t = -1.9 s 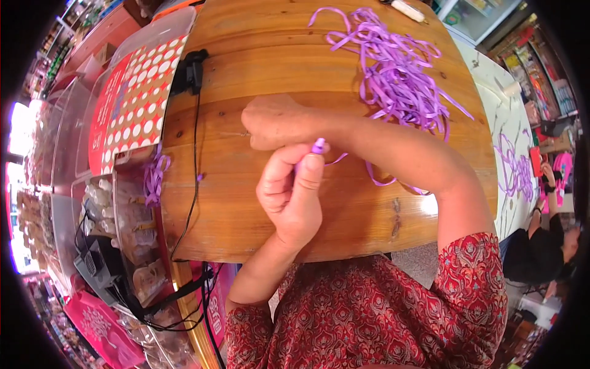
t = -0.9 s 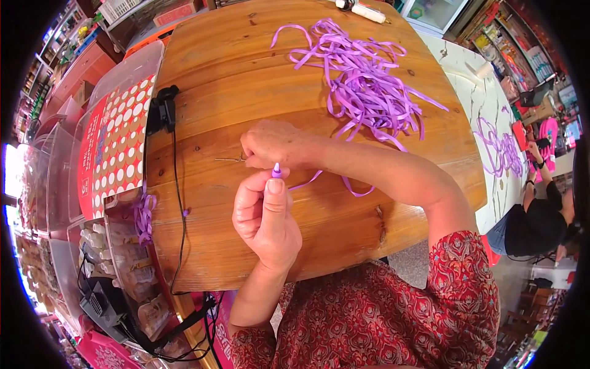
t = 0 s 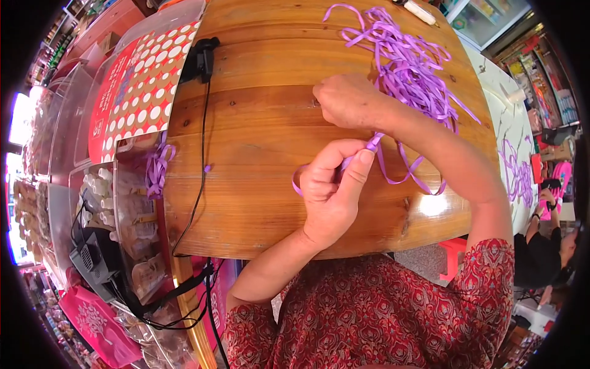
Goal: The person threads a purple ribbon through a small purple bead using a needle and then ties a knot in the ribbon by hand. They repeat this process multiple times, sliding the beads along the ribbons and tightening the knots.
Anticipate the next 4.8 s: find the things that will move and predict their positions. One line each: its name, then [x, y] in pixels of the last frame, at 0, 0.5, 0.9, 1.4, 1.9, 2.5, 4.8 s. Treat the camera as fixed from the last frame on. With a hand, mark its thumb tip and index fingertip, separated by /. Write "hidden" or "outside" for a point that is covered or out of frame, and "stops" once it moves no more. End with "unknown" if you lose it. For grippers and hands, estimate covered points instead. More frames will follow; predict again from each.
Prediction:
long metal needle: [316, 103] [316, 103] [324, 92] [349, 83] [420, 100] [432, 113] [428, 119]
purple ribbon strand: [348, 162] [347, 162] [364, 149] [354, 157] [365, 149] [370, 143] [368, 144]
small purple bead: [372, 146] [371, 142] [355, 130] [335, 121] [347, 129] [356, 139] [354, 138]
left hand: [364, 155]/[366, 147] [368, 149]/[369, 150] [348, 135]/[352, 135] [329, 128]/[334, 125] [341, 138]/[343, 126] [350, 150]/[350, 138] [351, 148]/[348, 136]
right hand: [332, 104]/[334, 102] [338, 101]/[335, 96] [341, 98]/[342, 93] [353, 91]/[358, 88] [416, 98]/[397, 70] [422, 121]/[427, 110] [421, 127]/[426, 116]

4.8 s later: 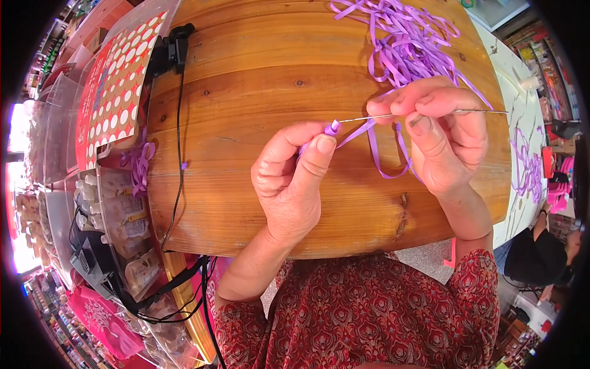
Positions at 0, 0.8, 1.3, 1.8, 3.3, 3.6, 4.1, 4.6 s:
long metal needle: [422, 113] [419, 117] [387, 106] [410, 102] [416, 95] [413, 104] [430, 125] [411, 143]
purple ribbon strand: [348, 138] [347, 139] [344, 142] [350, 139] [358, 134] [359, 131] [359, 128] [354, 127]
small purple bead: [330, 131] [331, 131] [325, 133] [321, 124] [341, 134] [340, 136] [344, 140] [330, 137]
left hand: [326, 145]/[322, 129] [328, 143]/[325, 131] [316, 139]/[320, 128] [309, 130]/[319, 118] [334, 144]/[332, 131] [330, 143]/[337, 132] [336, 143]/[343, 135] [318, 144]/[324, 137]
right hand: [416, 119]/[423, 106] [411, 122]/[416, 112] [393, 109]/[390, 93] [406, 109]/[406, 93] [403, 105]/[402, 92] [411, 109]/[410, 96] [409, 130]/[413, 120] [392, 148]/[398, 142]

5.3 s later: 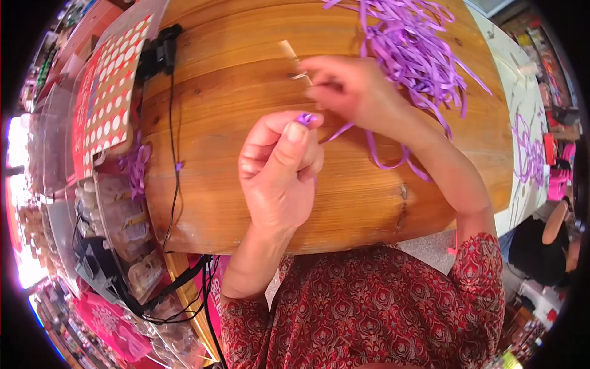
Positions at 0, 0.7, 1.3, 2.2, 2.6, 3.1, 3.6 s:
long metal needle: [306, 77] [273, 115] stops
purple ribbon strand: [337, 133] [354, 127] [360, 124] [378, 148] [379, 153] [383, 157] [384, 157]
small purple bead: [303, 120] [337, 126] [358, 133] [373, 148] [376, 153] [380, 157] [381, 158]
left hand: [292, 129]/[307, 118] [330, 135]/[333, 124] [354, 143]/[354, 129] [367, 155]/[368, 143] [370, 160]/[373, 149] [375, 165]/[379, 152] unknown
right hand: [314, 90]/[303, 72] [406, 120]/[411, 107] [393, 154]/[391, 137] [393, 156]/[396, 146] [395, 159]/[398, 149] [400, 165]/[403, 153] [401, 165]/[404, 154]

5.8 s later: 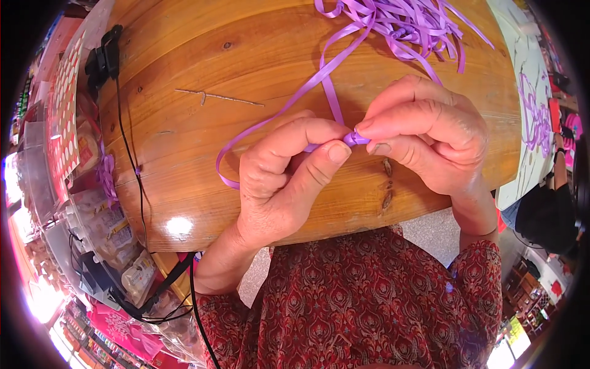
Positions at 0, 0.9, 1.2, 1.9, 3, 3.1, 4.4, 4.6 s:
purple ribbon strand: [350, 139] [352, 150] [354, 155] [362, 160] [354, 148] [352, 146] [348, 127] [337, 127]
small purple bead: [350, 139] [360, 153] [359, 156] [374, 160] [366, 147] [363, 145] [358, 124] [357, 114]
left hand: [342, 152]/[349, 140] [346, 153]/[345, 146] [348, 159]/[344, 155] [357, 162]/[357, 167] [349, 159]/[348, 141] [350, 156]/[352, 139] [341, 139]/[341, 127] [339, 136]/[333, 102]
right hand: [375, 145]/[367, 128] [371, 160]/[368, 146] [370, 165]/[368, 152] [372, 176]/[375, 148] [370, 165]/[371, 130] [371, 162]/[371, 129] [362, 140]/[346, 109] [363, 126]/[350, 98]

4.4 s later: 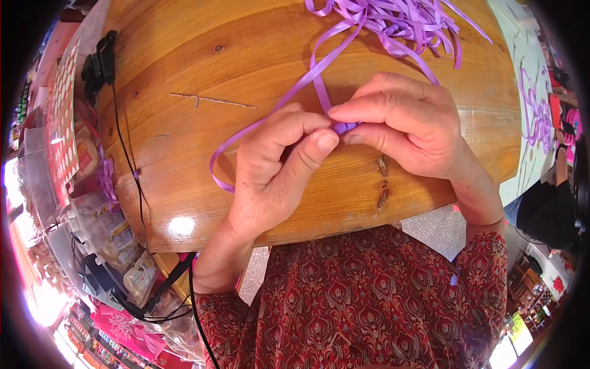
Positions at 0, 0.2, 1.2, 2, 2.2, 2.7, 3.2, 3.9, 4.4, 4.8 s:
purple ribbon strand: [339, 128] [328, 128] [354, 154] [356, 164] [339, 133] [354, 139] [345, 149] [348, 161] [346, 158] [337, 141]
small purple bead: [349, 125] [348, 114] [361, 155] [360, 164] [345, 130] [357, 139] [355, 144] [354, 162] [357, 157] [358, 149]
left hand: [332, 140]/[333, 127] [331, 137]/[323, 103] [337, 159]/[338, 153] [339, 162]/[340, 164] [322, 134]/[330, 143] [331, 136]/[338, 146] [352, 158]/[352, 147] [353, 174]/[350, 170] [344, 171]/[351, 168] [334, 153]/[340, 140]
right hand: [354, 141]/[336, 110] [355, 126]/[340, 98] [369, 162]/[370, 135] [357, 167]/[371, 154] [352, 145]/[349, 118] [374, 148]/[343, 117] [380, 155]/[358, 128] [378, 170]/[353, 145] [373, 169]/[351, 142] [367, 155]/[343, 134]

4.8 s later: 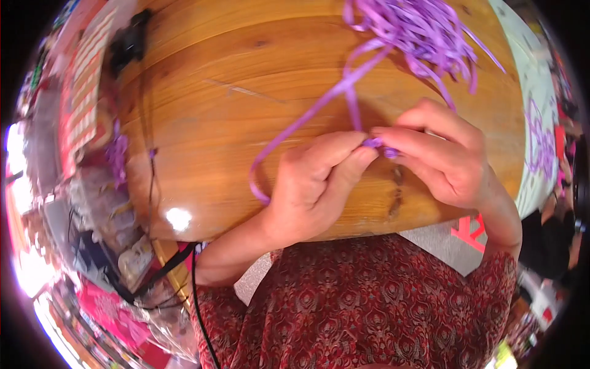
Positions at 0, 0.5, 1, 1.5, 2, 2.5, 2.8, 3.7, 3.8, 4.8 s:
purple ribbon strand: [372, 143] [324, 109] [65, 230] [58, 260] [75, 226] [78, 210] [76, 220] [67, 239] [57, 261] [73, 209]
small purple bead: [390, 152] [358, 137] hidden hidden hidden hidden hidden hidden hidden hidden
left hand: [368, 154]/[374, 143] [332, 131]/[354, 124] [37, 251]/[38, 248] [54, 301]/[50, 276] [69, 202]/[72, 192] [69, 203]/[64, 184] [57, 221]/[58, 201] [45, 260]/[44, 240] [43, 255]/[41, 233] [49, 222]/[44, 197]
right hand: [396, 160]/[381, 136] [345, 144]/[305, 74] [273, 271]/[275, 258] [74, 34]/[91, 53] unknown

